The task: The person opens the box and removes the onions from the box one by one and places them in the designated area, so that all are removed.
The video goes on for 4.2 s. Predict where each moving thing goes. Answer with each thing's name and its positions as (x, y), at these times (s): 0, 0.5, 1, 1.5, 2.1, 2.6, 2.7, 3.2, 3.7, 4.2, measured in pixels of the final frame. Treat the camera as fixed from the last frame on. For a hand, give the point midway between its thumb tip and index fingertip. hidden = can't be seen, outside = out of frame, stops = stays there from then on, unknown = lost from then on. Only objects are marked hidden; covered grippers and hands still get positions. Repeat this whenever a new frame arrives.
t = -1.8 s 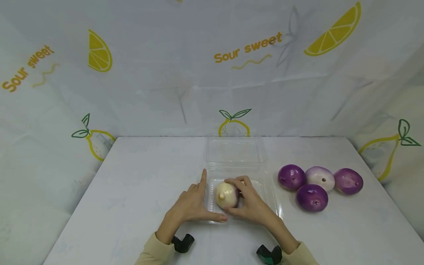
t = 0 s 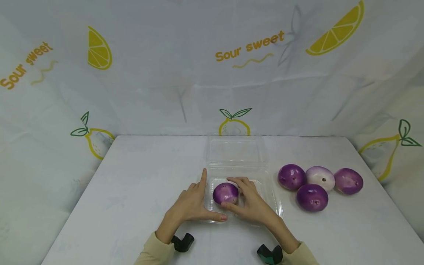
purple onion with a white end: (226, 194) (226, 195) (226, 197) (228, 196) (230, 194) (230, 193) (230, 193) (231, 190) (249, 185) (287, 187)
right hand: (229, 193) (230, 193) (229, 200) (230, 198) (231, 196) (231, 196) (231, 196) (233, 192) (252, 187) (288, 189)

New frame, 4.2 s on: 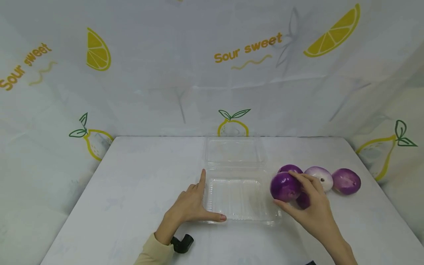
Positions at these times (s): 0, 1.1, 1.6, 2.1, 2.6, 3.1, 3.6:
purple onion with a white end: (286, 187) (345, 192) (348, 197) (346, 200) (344, 200) stops
right hand: (287, 189) (349, 192) (354, 197) (353, 200) (350, 200) (347, 200) (346, 200)

